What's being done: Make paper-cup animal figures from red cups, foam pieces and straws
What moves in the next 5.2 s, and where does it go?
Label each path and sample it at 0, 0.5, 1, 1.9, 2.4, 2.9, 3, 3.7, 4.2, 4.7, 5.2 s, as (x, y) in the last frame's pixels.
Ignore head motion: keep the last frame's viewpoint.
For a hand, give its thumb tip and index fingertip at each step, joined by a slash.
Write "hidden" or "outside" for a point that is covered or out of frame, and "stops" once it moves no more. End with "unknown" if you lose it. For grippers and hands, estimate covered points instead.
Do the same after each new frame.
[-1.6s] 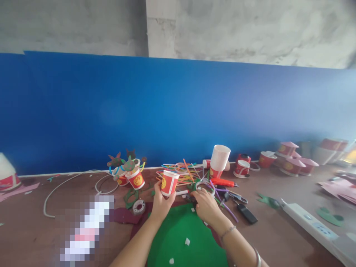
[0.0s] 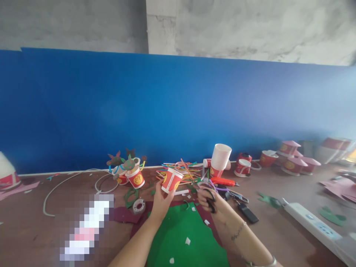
red paper cup: (171, 181) (171, 183) (175, 193) (164, 187) stops
black-handled scissors: (208, 197) (187, 188) (183, 184) (188, 197) (187, 198) (186, 199) (186, 198) (189, 198) (189, 197) (185, 197) (180, 204)
left hand: (173, 189)/(167, 181) (171, 186)/(169, 182) (182, 199)/(178, 184) (169, 188)/(164, 181) (165, 187)/(166, 187) stops
right hand: (197, 190)/(201, 194) (179, 187)/(183, 181) (181, 190)/(178, 177) (187, 207)/(175, 184) (186, 210)/(173, 188) (186, 212)/(172, 191) (184, 212)/(172, 191) (180, 207)/(172, 193) (181, 204)/(172, 191) (178, 208)/(172, 192) (182, 208)/(170, 191)

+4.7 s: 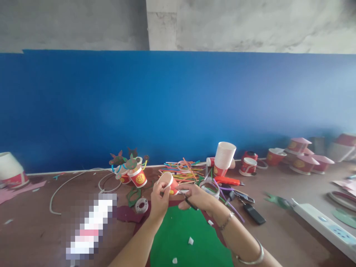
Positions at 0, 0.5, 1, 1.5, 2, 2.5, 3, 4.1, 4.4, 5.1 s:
black-handled scissors: (188, 197) (183, 204) (190, 196) (185, 198) (182, 207) (188, 197) (191, 196) (192, 195) (188, 197) (194, 197)
left hand: (168, 186)/(168, 186) (167, 186)/(167, 187) (166, 186)/(166, 187) (168, 187)/(168, 190) (168, 186)/(169, 190) (167, 186)/(168, 188) (167, 186)/(169, 190) (171, 186)/(157, 175) (170, 186)/(161, 176) (169, 185)/(161, 177)
right hand: (180, 208)/(174, 192) (185, 208)/(173, 191) (181, 192)/(171, 189) (178, 206)/(171, 193) (186, 209)/(173, 190) (179, 203)/(171, 192) (180, 193)/(171, 189) (179, 194)/(172, 179) (193, 199)/(179, 181) (183, 204)/(173, 191)

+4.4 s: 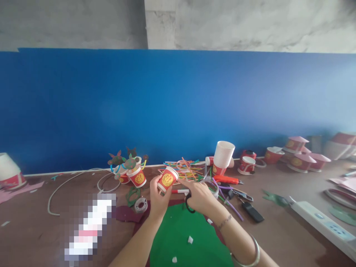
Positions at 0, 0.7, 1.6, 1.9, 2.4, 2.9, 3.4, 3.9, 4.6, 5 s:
red paper cup: (167, 179) (164, 180) (160, 184) (175, 186) (179, 185) (169, 182) stops
black-handled scissors: (188, 197) (193, 197) (189, 188) (188, 186) (192, 185) (194, 196) (190, 197) stops
left hand: (170, 186)/(161, 175) (169, 185)/(160, 177) (155, 179)/(154, 175) (164, 180)/(171, 177) (178, 195)/(180, 192) (167, 186)/(169, 186) stops
right hand: (192, 198)/(178, 180) (182, 203)/(172, 190) (191, 193)/(181, 171) (188, 189)/(183, 170) (187, 185)/(188, 172) (193, 205)/(179, 184) (191, 207)/(176, 186) stops

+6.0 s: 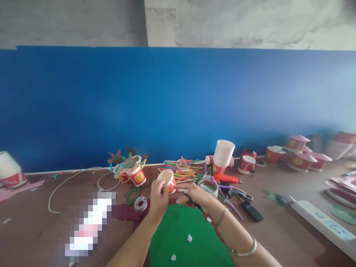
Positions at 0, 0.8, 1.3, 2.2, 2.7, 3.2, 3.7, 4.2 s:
red paper cup: (167, 181) (167, 181) (167, 181) (166, 181) (166, 181) (168, 181) (165, 182) (158, 180)
black-handled scissors: (188, 196) (190, 195) (182, 203) (190, 190) (181, 202) (183, 202) (194, 193) (186, 195)
left hand: (167, 185)/(168, 186) (166, 185)/(167, 186) (167, 184)/(168, 186) (167, 185)/(168, 186) (167, 185)/(168, 186) (169, 186)/(170, 189) (168, 183)/(165, 176) (158, 176)/(161, 177)
right hand: (181, 202)/(173, 194) (179, 191)/(172, 191) (185, 205)/(173, 188) (181, 186)/(173, 189) (183, 206)/(173, 191) (187, 204)/(174, 188) (181, 195)/(169, 181) (185, 198)/(176, 179)

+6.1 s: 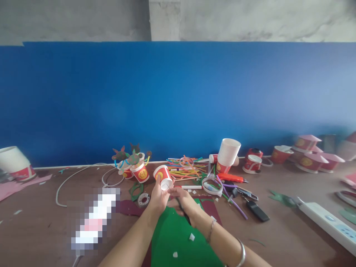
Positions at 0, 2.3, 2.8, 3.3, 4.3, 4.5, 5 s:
red paper cup: hidden (166, 177) (163, 176) (162, 177) (172, 179) stops
black-handled scissors: (180, 204) (176, 209) (189, 197) (186, 195) (189, 202) stops
thin wooden stick: hidden hidden hidden hidden (197, 157) (197, 157) (205, 153)
right hand: (170, 201)/(168, 194) (181, 209)/(173, 190) (179, 196)/(174, 194) (192, 203)/(180, 186) (193, 162)/(193, 162) (194, 160)/(193, 163) (198, 159)/(196, 160)

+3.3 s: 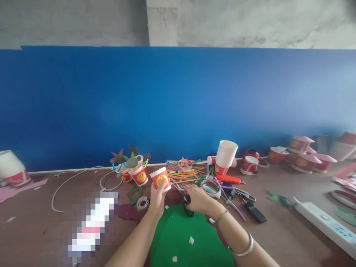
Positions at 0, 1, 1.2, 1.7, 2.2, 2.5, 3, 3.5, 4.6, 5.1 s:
red paper cup: (161, 180) (170, 182) stops
black-handled scissors: (185, 197) (188, 205) stops
thin wooden stick: hidden (195, 159) (195, 160) (203, 156) (202, 160) (196, 162) (217, 203) (208, 204) stops
left hand: (165, 179)/(164, 177) (178, 189)/(167, 177) stops
right hand: (191, 206)/(179, 189) (191, 164)/(191, 164) (192, 163)/(191, 165) (196, 161)/(195, 162) (190, 165)/(188, 165) (191, 164)/(190, 164) (191, 173)/(193, 192) (183, 185)/(190, 206) stops

